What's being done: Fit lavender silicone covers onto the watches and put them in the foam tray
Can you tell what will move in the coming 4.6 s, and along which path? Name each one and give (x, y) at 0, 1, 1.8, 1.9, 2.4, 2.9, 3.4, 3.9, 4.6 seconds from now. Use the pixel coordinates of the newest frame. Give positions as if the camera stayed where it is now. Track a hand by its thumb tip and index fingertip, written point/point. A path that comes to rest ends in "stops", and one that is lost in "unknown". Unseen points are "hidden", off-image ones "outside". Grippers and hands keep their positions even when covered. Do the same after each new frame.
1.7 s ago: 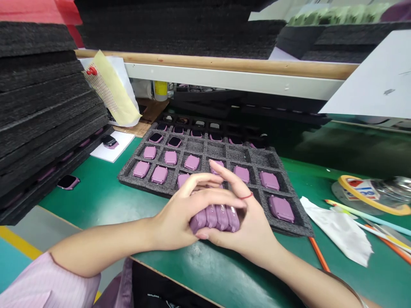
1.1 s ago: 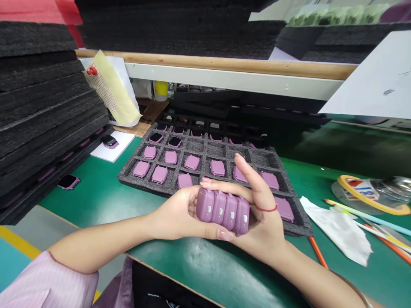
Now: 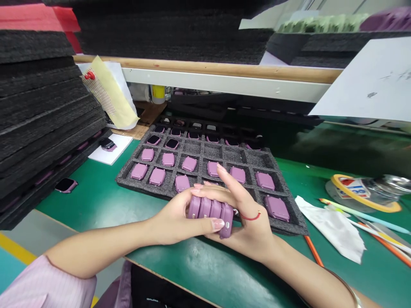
lavender smartwatch: (205, 208) (201, 218) (199, 211) (200, 213) (252, 193) (215, 217) (216, 213) (211, 200) (210, 195)
lavender smartwatch: (227, 219) (223, 221) (220, 213) (221, 218) (217, 212) (203, 211) (202, 209) (197, 198) (199, 194)
lavender smartwatch: (216, 211) (212, 217) (210, 212) (210, 215) (205, 209) (192, 208) (191, 207) (188, 197) (191, 193)
lavender smartwatch: (194, 207) (191, 218) (189, 211) (189, 213) (184, 212) (181, 206) (181, 203) (179, 195) (182, 191)
left hand: (230, 225)/(226, 204) (226, 238)/(226, 209) (222, 236)/(209, 168) (220, 237)/(207, 164) (223, 230)/(225, 176) (223, 240)/(215, 197) (227, 245)/(216, 200) (216, 212)/(204, 180) (216, 204)/(206, 180)
right hand: (195, 222)/(220, 167) (230, 183)/(202, 171) (198, 217)/(203, 188) (198, 219)/(200, 196) (243, 208)/(249, 177) (215, 229)/(210, 208) (228, 215)/(223, 223) (231, 211)/(225, 190) (347, 226)/(355, 226)

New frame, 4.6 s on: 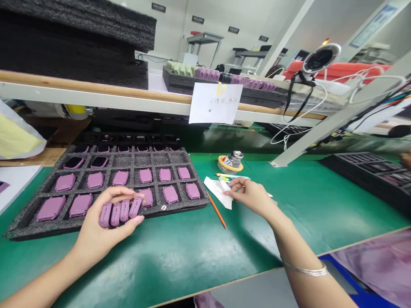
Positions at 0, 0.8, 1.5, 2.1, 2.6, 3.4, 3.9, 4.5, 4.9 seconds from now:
small folded white wipe: (225, 186) (221, 183) (240, 154) (171, 176) (122, 214) (124, 208) (118, 205) (119, 209) (118, 217)
left hand: (142, 214)/(131, 195) (142, 216)/(133, 198) (145, 220)/(136, 203) (145, 223)/(134, 203) (144, 221)/(137, 202) (145, 221)/(137, 204) (143, 219)/(137, 201) (145, 220)/(137, 204) (145, 223)/(137, 206)
right hand: (227, 190)/(230, 189) (221, 184)/(223, 181) (237, 152)/(242, 155) (177, 174)/(178, 172) (140, 206)/(135, 210) (140, 203)/(137, 209) (142, 200)/(136, 205) (140, 205)/(134, 209) (140, 205)/(136, 208)

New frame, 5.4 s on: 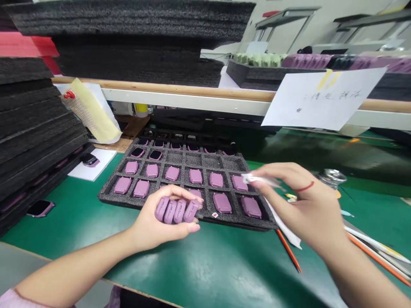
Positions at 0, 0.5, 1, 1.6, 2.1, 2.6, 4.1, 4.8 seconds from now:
lavender smartwatch: (191, 212) (191, 218) (194, 212) (195, 224) (193, 223) (197, 222) (188, 219) (185, 221)
lavender smartwatch: (180, 211) (181, 220) (181, 218) (184, 225) (184, 224) (193, 223) (176, 218) (174, 222)
lavender smartwatch: (170, 211) (170, 220) (171, 218) (173, 226) (174, 224) (185, 225) (169, 218) (167, 223)
lavender smartwatch: (161, 209) (160, 218) (162, 215) (164, 223) (164, 223) (176, 232) (163, 217) (161, 223)
white cleaning cloth: (288, 231) (283, 219) (199, 230) (216, 196) (215, 246) stops
small folded white wipe: (257, 180) (301, 219) stops
left hand: (198, 230)/(193, 202) (199, 243)/(199, 204) (196, 238)/(196, 206) (204, 254)/(197, 215) (204, 255)/(197, 215) (197, 256)/(205, 207) (178, 206)/(201, 206) (175, 200)/(199, 206)
right hand: (251, 182)/(248, 181) (289, 216)/(289, 218) (205, 221)/(206, 224) (217, 186)/(219, 190) (216, 208)/(213, 211) (172, 250)/(177, 180) (204, 220)/(208, 191) (213, 216)/(219, 184)

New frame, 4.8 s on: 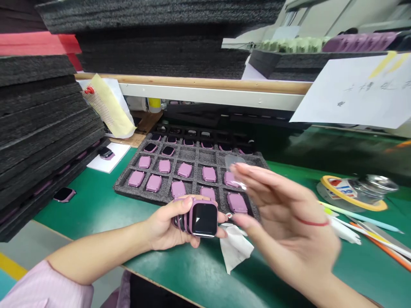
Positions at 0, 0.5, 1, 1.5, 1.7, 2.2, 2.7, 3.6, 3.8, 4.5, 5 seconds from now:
lavender smartwatch: (204, 218) (206, 217) (203, 218) (206, 214) (224, 182) (236, 173) (247, 164) stops
lavender smartwatch: (189, 218) (190, 218) (192, 215) (191, 217) (198, 211) (203, 213) (198, 218) (199, 216) (198, 216) (203, 216) (214, 180)
lavender smartwatch: (182, 218) (183, 219) (186, 214) (184, 216) (188, 211) (189, 215) (185, 217) (184, 217) (184, 217) (185, 215) (187, 206)
lavender smartwatch: (175, 217) (176, 217) (180, 209) (179, 211) (181, 208) (181, 217) (178, 219) (177, 219) (177, 219) (179, 217) (178, 204)
left hand: (191, 196)/(216, 204) (193, 197)/(211, 205) (202, 201)/(209, 208) (199, 197)/(214, 209) (209, 204)/(210, 204) (202, 195)/(215, 207) (198, 191)/(210, 211) (199, 193)/(212, 216) (198, 194)/(212, 213) (200, 190)/(205, 214) (202, 191)/(200, 199)
right hand: (231, 216)/(242, 183) (224, 250)/(200, 238) (199, 230)/(196, 198) (205, 222)/(199, 194) (221, 187)/(221, 170) (239, 174)/(233, 170) (211, 204)/(213, 210) (235, 218)/(219, 211) (236, 243)/(203, 233) (202, 230)/(204, 200) (212, 187)/(211, 171)

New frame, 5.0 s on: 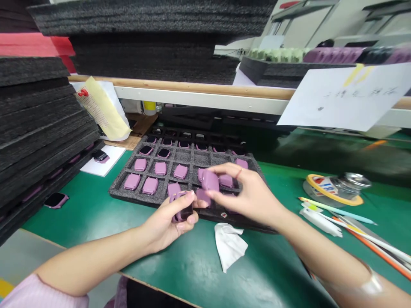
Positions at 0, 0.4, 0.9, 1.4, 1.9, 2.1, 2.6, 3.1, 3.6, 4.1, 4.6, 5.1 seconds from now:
lavender smartwatch: (209, 181) (221, 161) stops
lavender smartwatch: (184, 208) (187, 210) (191, 210) (193, 213) (193, 214) (193, 214) (192, 218) (193, 216) (198, 156) (198, 156) (199, 157) (199, 160)
lavender smartwatch: (175, 206) (176, 213) (177, 217) (177, 218) (176, 218) (176, 219) (179, 222) (177, 219) (186, 219) (198, 227) (197, 224) (199, 222)
left hand: (199, 192)/(197, 200) (191, 184)/(202, 205) (189, 183)/(201, 211) (191, 186)/(206, 208) (192, 187)/(208, 209) (192, 188)/(204, 212) (193, 192)/(202, 217) (194, 186)/(204, 213) (209, 206)/(204, 220) (202, 195)/(222, 232) (205, 199)/(217, 225) (204, 195)/(217, 219)
right hand: (208, 188)/(206, 172) (221, 157)/(215, 152) (196, 214)/(198, 218) (233, 180)/(234, 178) (227, 199)/(225, 199) (228, 230)/(202, 224) (189, 237)/(188, 204) (194, 227)/(191, 200) (198, 158)/(196, 152) (195, 160)/(194, 151) (196, 159)/(196, 153) (211, 151)/(203, 150)

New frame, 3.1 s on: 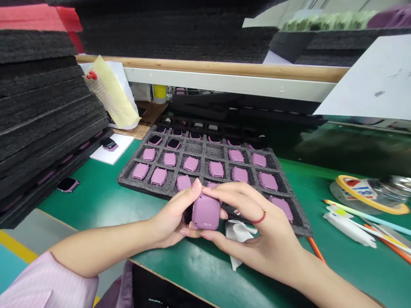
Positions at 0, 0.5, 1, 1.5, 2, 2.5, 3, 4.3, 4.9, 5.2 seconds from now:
lavender smartwatch: (206, 212) (210, 148) (210, 148) (211, 149) (213, 152) (213, 152) (213, 152) (213, 152) (213, 152) hidden
lavender smartwatch: (188, 214) (197, 214) (208, 223) (208, 219) (211, 219) (204, 205) (210, 213) (209, 222) (207, 180) (189, 145)
left hand: (209, 179)/(218, 209) (226, 202)/(217, 216) (215, 189)/(236, 230) (220, 195)/(230, 223) (219, 190)/(231, 217) (203, 173)/(216, 204) (208, 179)/(236, 209) (210, 188)/(214, 212) (201, 171)/(207, 205) (207, 180)/(207, 213)
right hand: (206, 224)/(205, 194) (210, 150)/(208, 143) (207, 152)/(206, 142) (208, 151)/(208, 145) (228, 142)/(218, 141) (206, 216)/(213, 218) (272, 175)/(271, 182) (199, 232)/(202, 197) (203, 185)/(200, 166) (186, 147)/(188, 140)

